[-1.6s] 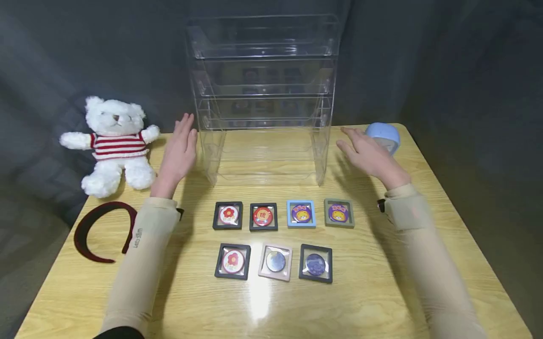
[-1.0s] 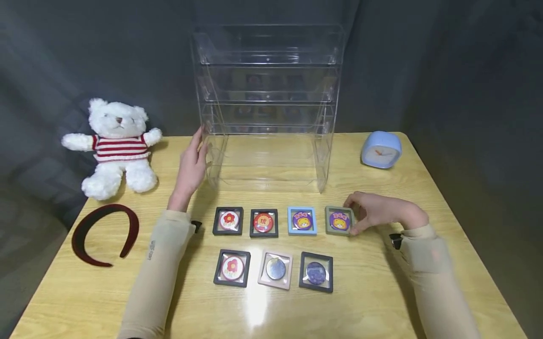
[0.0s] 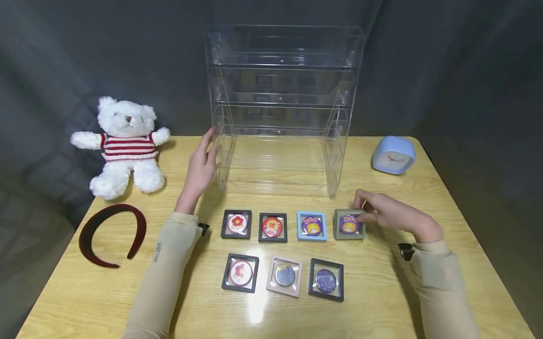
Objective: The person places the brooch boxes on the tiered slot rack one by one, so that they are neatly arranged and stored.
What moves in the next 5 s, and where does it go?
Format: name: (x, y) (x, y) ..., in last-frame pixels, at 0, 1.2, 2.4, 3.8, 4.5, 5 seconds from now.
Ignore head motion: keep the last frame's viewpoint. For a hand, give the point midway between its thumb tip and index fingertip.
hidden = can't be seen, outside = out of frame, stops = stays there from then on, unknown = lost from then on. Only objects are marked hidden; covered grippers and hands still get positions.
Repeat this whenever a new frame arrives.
olive green brooch box: (349, 224) (334, 146) (319, 152) stops
right hand: (361, 220) (353, 140) (333, 146) (333, 148) (339, 142) (338, 169)

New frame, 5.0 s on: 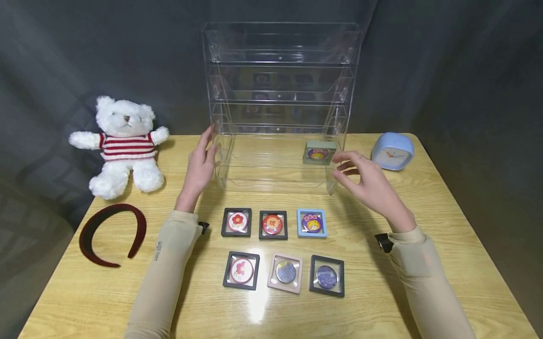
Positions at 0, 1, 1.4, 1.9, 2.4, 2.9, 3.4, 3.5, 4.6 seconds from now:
right hand: (337, 166) (321, 213) (319, 220) (317, 226) (319, 225) (319, 225) (319, 224) (319, 224) (319, 208)

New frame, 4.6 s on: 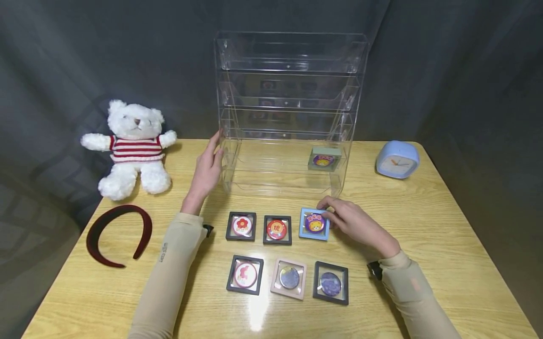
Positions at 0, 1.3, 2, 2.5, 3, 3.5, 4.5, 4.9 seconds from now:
light blue brooch box: (315, 224) (298, 178) (293, 155) (292, 153) (291, 157) stops
right hand: (324, 213) (311, 170) (305, 149) (301, 146) (300, 152) (304, 152) (313, 148) (321, 152)

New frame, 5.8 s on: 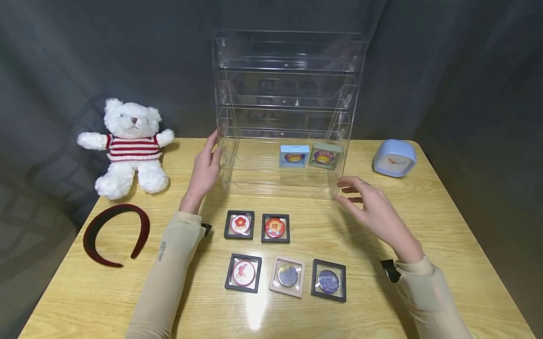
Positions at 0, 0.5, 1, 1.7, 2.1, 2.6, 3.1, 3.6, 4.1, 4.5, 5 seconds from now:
black box with dark blue brooch: (328, 281) (328, 281) (328, 281) (327, 282) (327, 282) (328, 277) (327, 267) (325, 262) (325, 253) (325, 242) (319, 223)
right hand: (341, 189) (346, 211) (338, 245) (335, 289) (334, 291) (335, 285) (333, 272) (335, 261) (337, 247) (339, 238) (335, 218)

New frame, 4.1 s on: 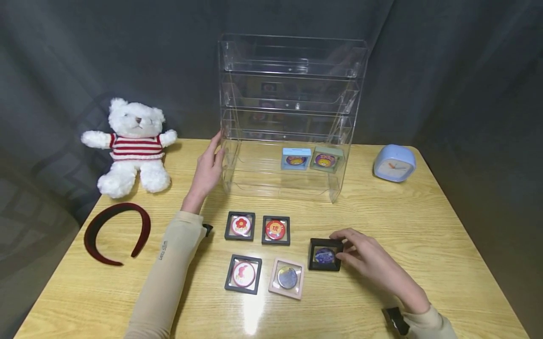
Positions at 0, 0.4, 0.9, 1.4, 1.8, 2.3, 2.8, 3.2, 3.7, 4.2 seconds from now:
black box with dark blue brooch: (325, 255) (325, 244) (319, 225) (306, 201) (296, 184) (284, 170) (270, 154) stops
right hand: (337, 249) (340, 240) (336, 220) (322, 196) (313, 178) (300, 166) (284, 149) (279, 147) stops

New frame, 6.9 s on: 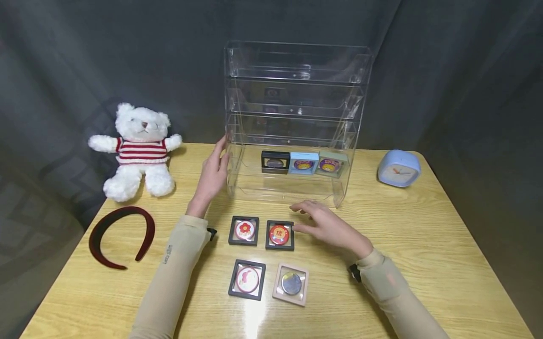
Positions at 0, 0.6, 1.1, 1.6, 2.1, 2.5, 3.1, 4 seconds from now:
black box with red-gold brooch: (280, 235) (280, 235) (280, 235) (280, 235) (280, 233) (281, 233) (280, 229) (276, 216)
right hand: (295, 219) (291, 234) (288, 239) (288, 239) (287, 235) (287, 224) (287, 220) (284, 209)

